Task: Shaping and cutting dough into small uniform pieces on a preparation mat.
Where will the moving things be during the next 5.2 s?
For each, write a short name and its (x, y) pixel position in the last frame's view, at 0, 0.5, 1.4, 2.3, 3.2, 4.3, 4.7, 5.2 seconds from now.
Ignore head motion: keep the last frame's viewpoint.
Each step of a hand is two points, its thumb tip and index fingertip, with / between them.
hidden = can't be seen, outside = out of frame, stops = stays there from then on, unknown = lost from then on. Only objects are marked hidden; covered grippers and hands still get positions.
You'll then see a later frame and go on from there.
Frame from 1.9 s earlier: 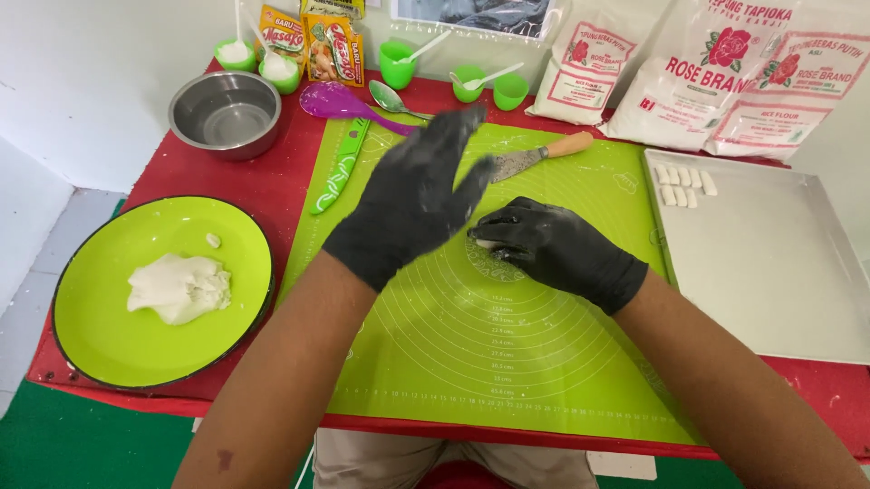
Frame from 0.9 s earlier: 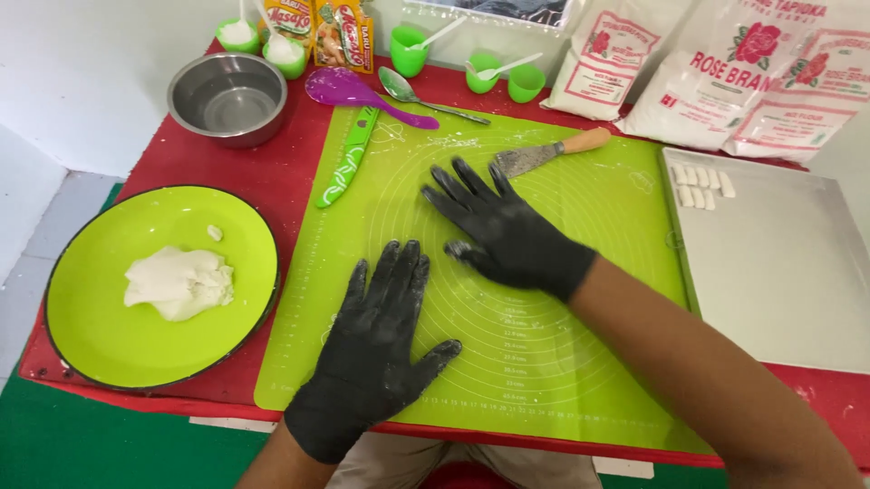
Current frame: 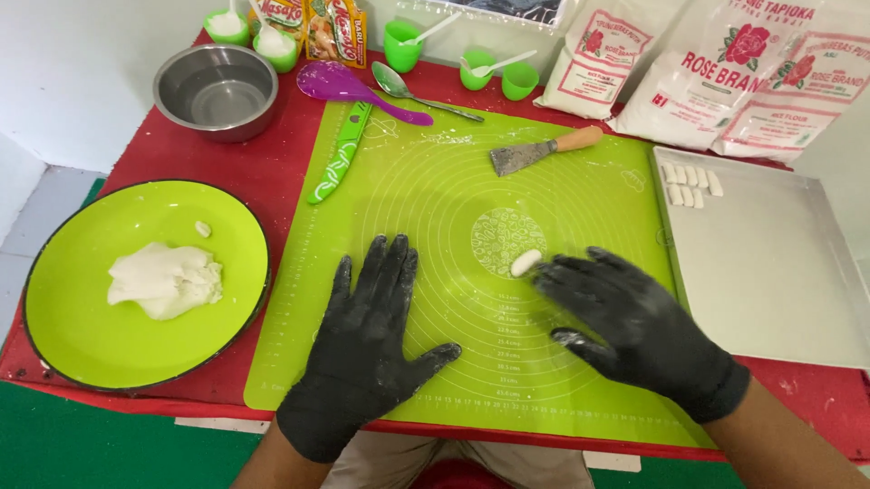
white dough roll: (525, 262) (525, 263) (525, 266) (474, 221) (532, 276) (539, 284) (542, 287) (501, 244)
right hand: (550, 333)/(536, 281) (443, 264)/(420, 200) (555, 348)/(538, 298) (379, 136)/(362, 74) (562, 339)/(557, 284) (490, 305)/(469, 230) (572, 358)/(564, 297) (444, 268)/(424, 195)

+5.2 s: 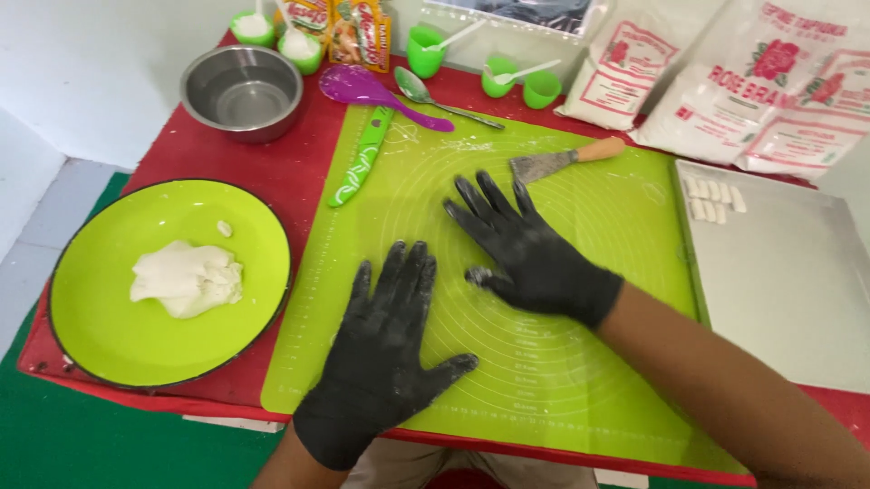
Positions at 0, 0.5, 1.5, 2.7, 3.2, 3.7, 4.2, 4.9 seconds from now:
white dough roll: (523, 253) (489, 215) (531, 297) (544, 279) (515, 288) (471, 214) (503, 261) (483, 233)
right hand: (466, 275)/(447, 201) (407, 137)/(392, 74) (506, 317)/(494, 243) (570, 382)/(543, 303) (485, 300)/(476, 228) (387, 126)/(372, 66) (537, 346)/(507, 274) (465, 284)/(452, 216)

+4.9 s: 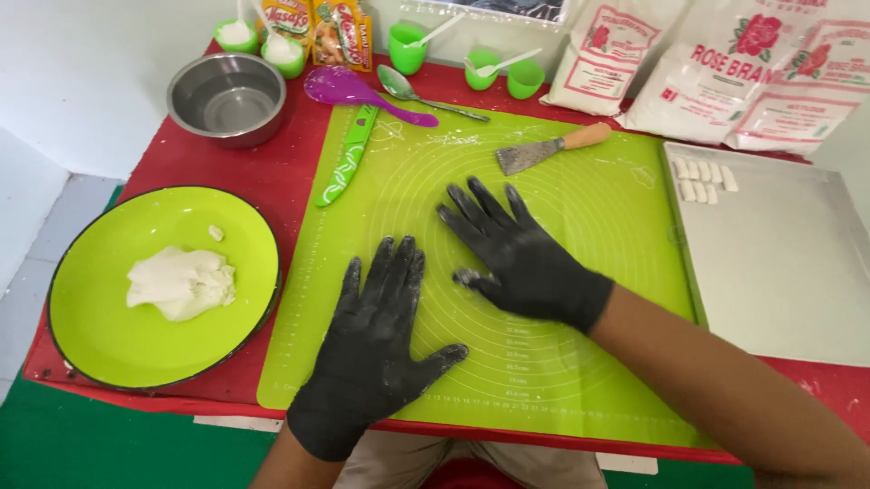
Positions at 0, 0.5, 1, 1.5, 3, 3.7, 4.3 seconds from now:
white dough roll: (469, 226) (458, 210) (501, 254) (498, 287) (500, 251) (443, 223) (450, 241)
right hand: (453, 277)/(437, 210) (372, 124)/(343, 66) (524, 352)/(495, 278) (496, 334)/(485, 256) (575, 354)/(567, 294) (378, 176)/(356, 120) (463, 297)/(439, 223)

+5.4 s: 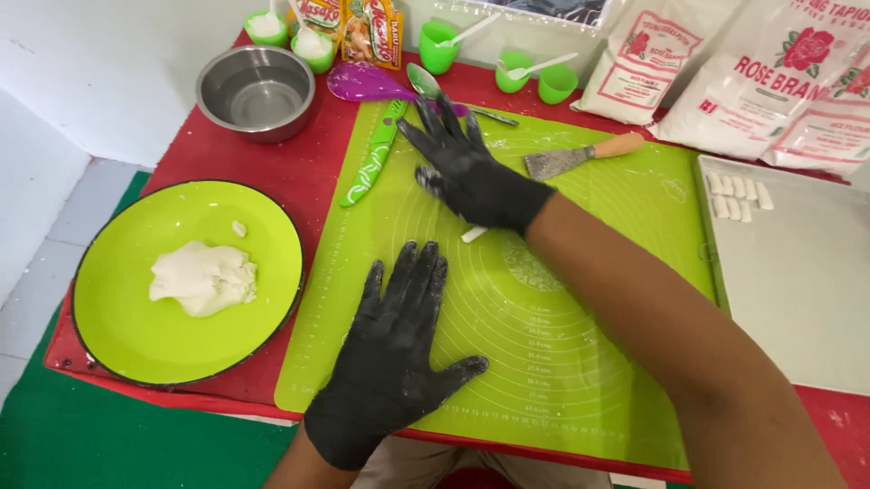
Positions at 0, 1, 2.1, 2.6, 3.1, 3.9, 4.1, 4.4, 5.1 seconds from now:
white dough roll: (476, 232) (485, 223) stops
metal scraper with wooden handle: (586, 153) (586, 153) (586, 162) (617, 152) (599, 148) (594, 151) (547, 169) (584, 151) (547, 166)
left hand: (487, 360)/(440, 263) (485, 361)/(445, 266) (464, 352)/(432, 265) (487, 160)/(478, 132) (453, 196)/(464, 163) stops
right hand: (419, 176)/(403, 119) (523, 254)/(507, 195) (601, 169)/(598, 153) (629, 135)/(646, 120) (589, 155)/(594, 146) (562, 161)/(569, 161) (524, 172)/(533, 174) (561, 153)/(563, 157) (522, 172)/(532, 179)

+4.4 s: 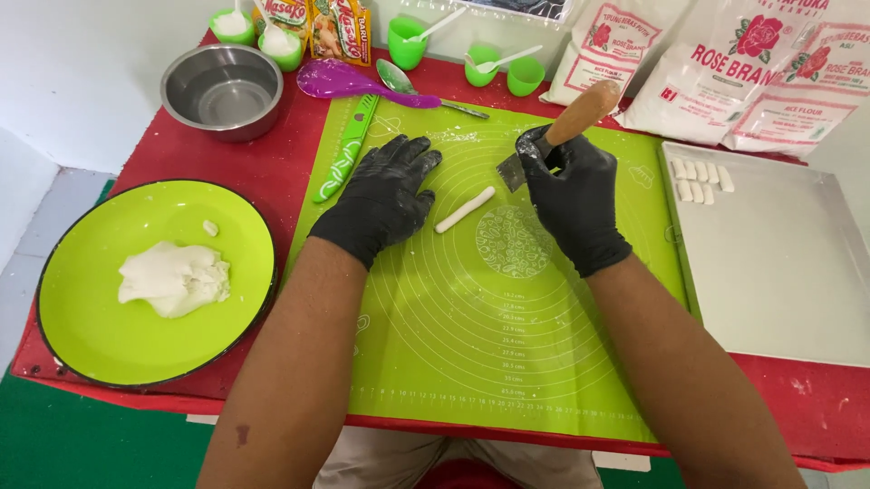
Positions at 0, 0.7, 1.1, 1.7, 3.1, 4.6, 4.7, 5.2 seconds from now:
metal scraper with wooden handle: (551, 140) (515, 155) (529, 147) (525, 148) (567, 136) (469, 190) (467, 191) (456, 188)
right hand: (529, 143)/(532, 146) (492, 162)/(502, 169) (508, 151)/(513, 155) (501, 152)/(511, 164) (537, 144)/(544, 149) (447, 199)/(462, 209) (446, 200)/(462, 210) (437, 200)/(458, 218)

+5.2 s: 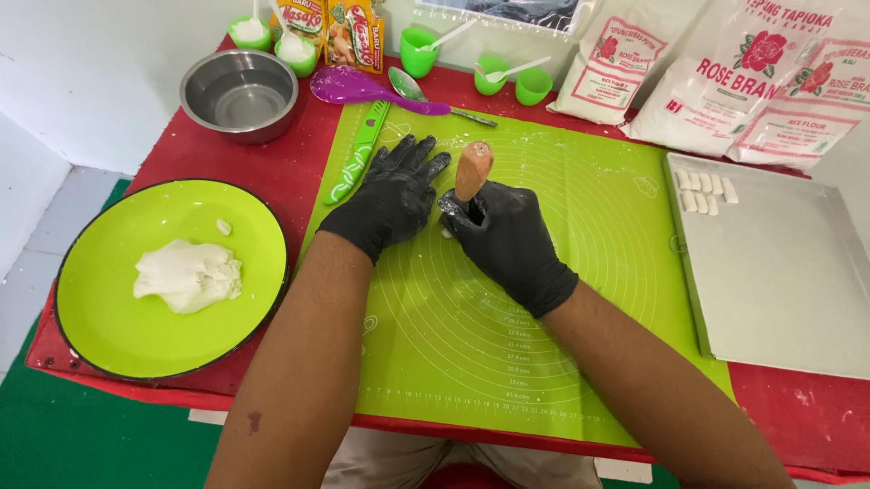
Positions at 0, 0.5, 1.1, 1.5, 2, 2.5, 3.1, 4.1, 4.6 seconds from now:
metal scraper with wooden handle: (464, 192) (464, 193) (485, 182) (484, 191) (557, 151) (574, 137) (571, 144) (599, 138) (610, 137)
small white dough end bit: hidden hidden hidden hidden (517, 194) (517, 194) (517, 194) (505, 198) (500, 200)
small white dough end bit: (446, 232) (446, 232) (446, 232) (446, 232) (446, 232) (443, 226) (448, 194) hidden hidden
left hand: (434, 189)/(450, 153) (435, 190)/(452, 155) (435, 189)/(451, 153) (434, 189)/(451, 154) (439, 191)/(443, 172) (452, 242)/(440, 210) (442, 198)/(445, 193) (505, 256)/(507, 250) (506, 205)/(504, 199)
right hand: (444, 203)/(465, 221) (447, 204)/(469, 223) (464, 186)/(482, 212) (466, 201)/(479, 218) (516, 158)/(528, 160) (550, 150)/(552, 141) (548, 159)/(552, 156) (567, 141)/(566, 145) (590, 134)/(577, 135)

